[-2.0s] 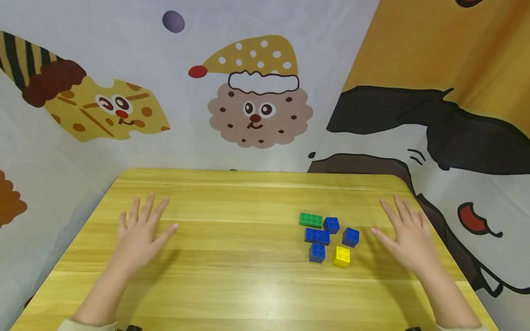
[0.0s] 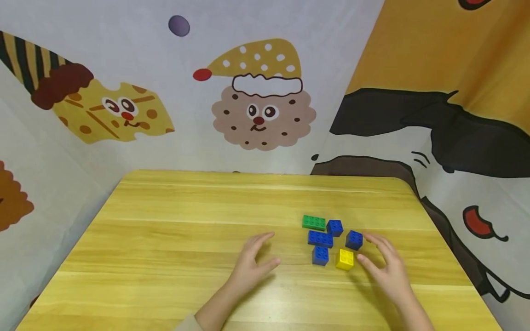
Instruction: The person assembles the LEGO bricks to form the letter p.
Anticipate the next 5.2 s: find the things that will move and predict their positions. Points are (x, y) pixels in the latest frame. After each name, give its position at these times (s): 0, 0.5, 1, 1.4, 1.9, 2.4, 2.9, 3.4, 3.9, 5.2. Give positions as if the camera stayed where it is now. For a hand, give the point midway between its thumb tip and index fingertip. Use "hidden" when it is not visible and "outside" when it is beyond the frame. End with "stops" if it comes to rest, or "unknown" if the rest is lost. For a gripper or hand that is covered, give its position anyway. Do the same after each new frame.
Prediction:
small blue square brick: (320, 256) (320, 256) (320, 256) (320, 256) (320, 256) (321, 255) (321, 256) (317, 255) (297, 254) (267, 260)
yellow square brick: (345, 259) (345, 259) (345, 259) (345, 259) (345, 259) (346, 259) (345, 259) (346, 257) (339, 255) (308, 250)
left hand: (278, 248) (296, 252) (307, 252) (315, 252) (320, 253) (321, 255) (322, 256) (315, 257) (297, 255) (267, 261)
right hand: (364, 247) (359, 252) (355, 257) (353, 259) (352, 261) (352, 261) (354, 261) (354, 259) (349, 258) (315, 253)

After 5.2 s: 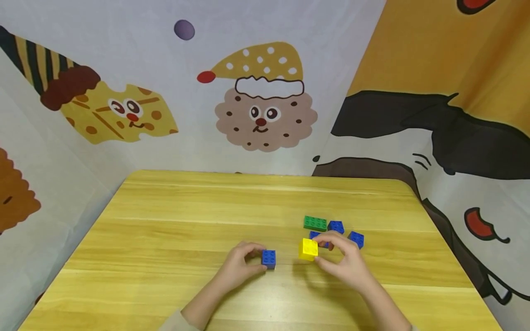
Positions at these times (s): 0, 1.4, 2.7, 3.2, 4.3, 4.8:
yellow square brick: (309, 249) (279, 252) (269, 254) stops
right hand: (316, 252) (285, 255) (274, 256) stops

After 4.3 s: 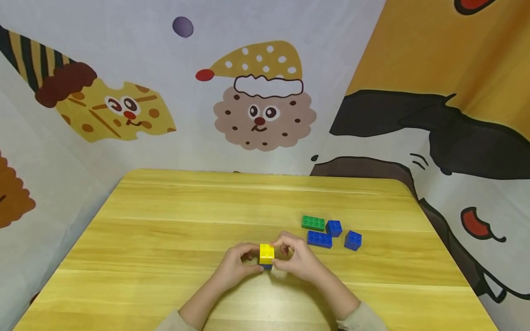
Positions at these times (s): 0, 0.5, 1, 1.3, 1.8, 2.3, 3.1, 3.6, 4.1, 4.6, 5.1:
right hand: (272, 257) (272, 257) (280, 253) (294, 248) (314, 241) (320, 239) (318, 242) (318, 244) (316, 243) (313, 242) (307, 241)

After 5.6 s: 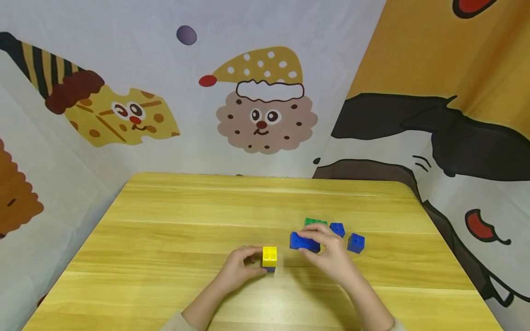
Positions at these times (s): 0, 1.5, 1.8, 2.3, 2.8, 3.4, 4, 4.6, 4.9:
long blue rectangular brick: (305, 243) (281, 250) stops
right hand: (300, 245) (274, 253) (274, 254) (272, 256) (272, 255) (271, 256) (270, 255) (283, 253) (295, 252)

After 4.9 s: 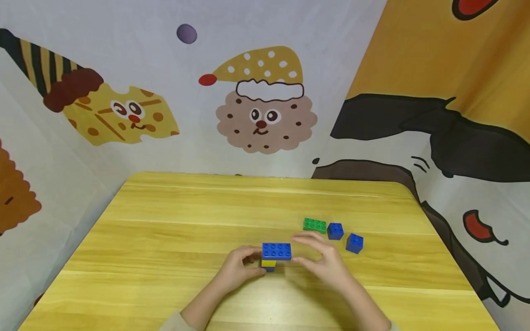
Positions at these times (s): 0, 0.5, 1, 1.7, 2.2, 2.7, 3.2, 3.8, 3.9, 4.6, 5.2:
small blue square brick: (354, 243) (354, 243) (354, 243) (354, 243) (355, 243) (356, 243) (355, 241) (354, 238) (354, 237) (339, 238) (319, 239)
right hand: (295, 252) (320, 248) (342, 242) (356, 241) (357, 241) (357, 242) (358, 241) (358, 238) (358, 237) (343, 240) (322, 241)

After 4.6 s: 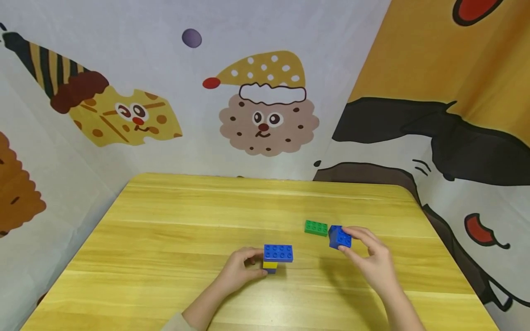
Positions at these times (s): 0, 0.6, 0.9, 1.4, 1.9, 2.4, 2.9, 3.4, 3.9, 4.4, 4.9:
small blue square brick: (341, 239) (322, 240) (313, 241) (301, 243) (289, 246) (283, 248) (277, 249) (274, 247) stops
right hand: (344, 242) (324, 243) (314, 243) (303, 246) (291, 249) (283, 251) (277, 251) (273, 249) (271, 250) (270, 249) (278, 249)

